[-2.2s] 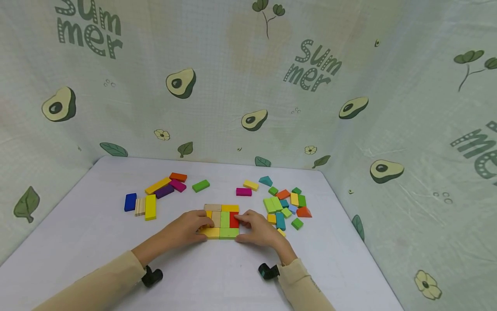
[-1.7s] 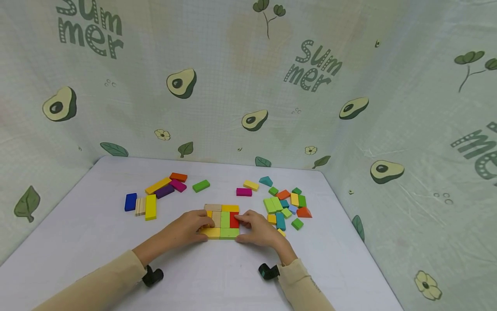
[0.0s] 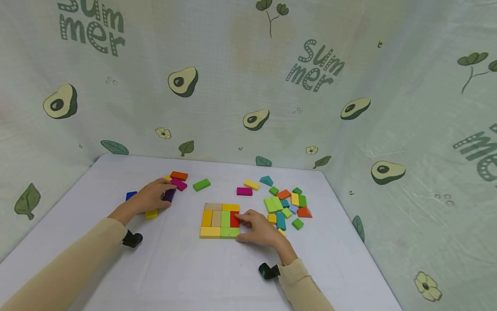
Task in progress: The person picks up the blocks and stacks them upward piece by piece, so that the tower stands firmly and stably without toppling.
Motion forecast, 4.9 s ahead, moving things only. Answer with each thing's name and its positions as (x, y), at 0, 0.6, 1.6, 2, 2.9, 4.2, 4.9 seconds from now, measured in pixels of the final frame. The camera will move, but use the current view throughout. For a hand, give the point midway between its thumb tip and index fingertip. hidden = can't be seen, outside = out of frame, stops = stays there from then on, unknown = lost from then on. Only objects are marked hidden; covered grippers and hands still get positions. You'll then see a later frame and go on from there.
purple rectangular block: (169, 195) (176, 201) (210, 215) stops
magenta rectangular block: (245, 191) (245, 191) (245, 191) (245, 191) (245, 191) (247, 203) (245, 208)
left hand: (171, 198) (179, 203) (214, 219) stops
right hand: (234, 230) (235, 230) (235, 230) (235, 230) (248, 220) (246, 206) (246, 210)

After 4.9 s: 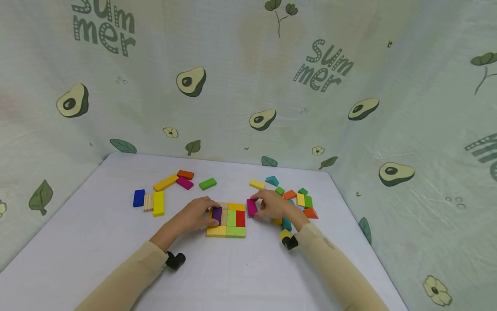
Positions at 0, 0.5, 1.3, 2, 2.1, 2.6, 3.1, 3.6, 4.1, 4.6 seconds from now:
magenta rectangular block: (252, 207) (238, 215) stops
long yellow block: (158, 204) (158, 204) (158, 204) (158, 204) (158, 204) (158, 204) (160, 206) (161, 208) (174, 209) (187, 204)
left hand: (219, 218) (219, 218) (219, 218) (219, 218) (219, 218) (219, 217) (181, 205) (161, 210) (169, 210) (182, 207)
right hand: (252, 210) (238, 218) stops

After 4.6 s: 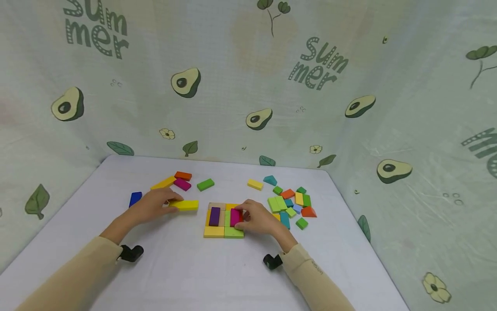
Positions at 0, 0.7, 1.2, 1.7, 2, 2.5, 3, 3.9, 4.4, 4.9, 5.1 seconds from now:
long yellow block: (184, 206) (222, 208) (225, 209) stops
long orange-yellow block: (163, 183) (163, 183) (163, 183) (163, 183) (163, 183) (166, 182) (169, 181) (166, 179) (198, 203) (221, 216) (223, 217)
left hand: (179, 208) (218, 211) (222, 212) (223, 212) (219, 208) (189, 186) (172, 182) (162, 183) (198, 206) (220, 220) (223, 222)

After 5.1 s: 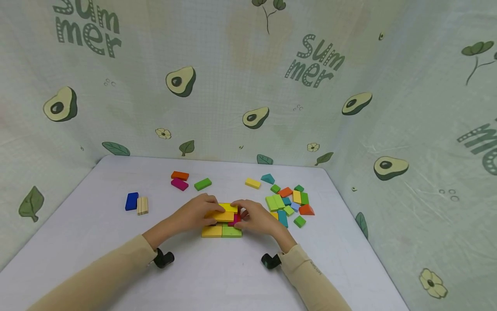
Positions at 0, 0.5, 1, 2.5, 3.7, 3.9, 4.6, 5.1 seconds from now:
green rectangular block: (203, 184) (203, 184) (203, 184) (203, 184) (203, 183) (204, 186) (202, 189) (207, 195)
left hand: (220, 221) (222, 221) (217, 217) (217, 218) (200, 187) (201, 188) (203, 192) (209, 198)

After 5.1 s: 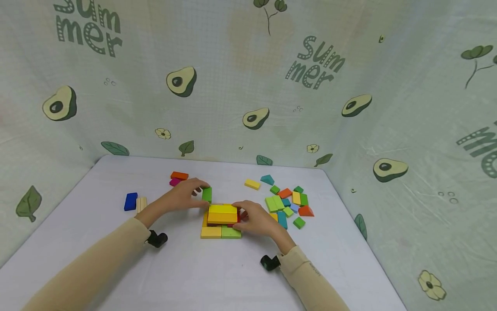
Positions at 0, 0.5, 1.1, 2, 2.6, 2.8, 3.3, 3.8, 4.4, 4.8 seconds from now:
green rectangular block: (207, 195) (216, 211) stops
light green rectangular block: (271, 205) (271, 205) (271, 205) (271, 205) (271, 205) (270, 204) (269, 203) (267, 201) (234, 209) (229, 212)
left hand: (209, 199) (219, 216) stops
right hand: (232, 218) (232, 219) (232, 218) (239, 215) (269, 204) (270, 205) (268, 205) (266, 204) (233, 212) (227, 214)

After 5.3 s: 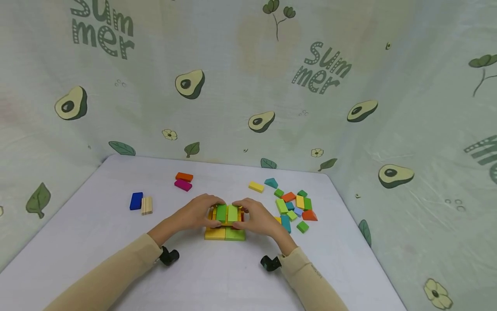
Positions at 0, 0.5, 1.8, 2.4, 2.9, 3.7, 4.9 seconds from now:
magenta rectangular block: (183, 185) (183, 185) (185, 188) (201, 190) (222, 201) (227, 205) (229, 206)
left hand: (223, 218) (224, 217) (184, 190) (198, 193) (221, 205) (223, 208) (207, 186)

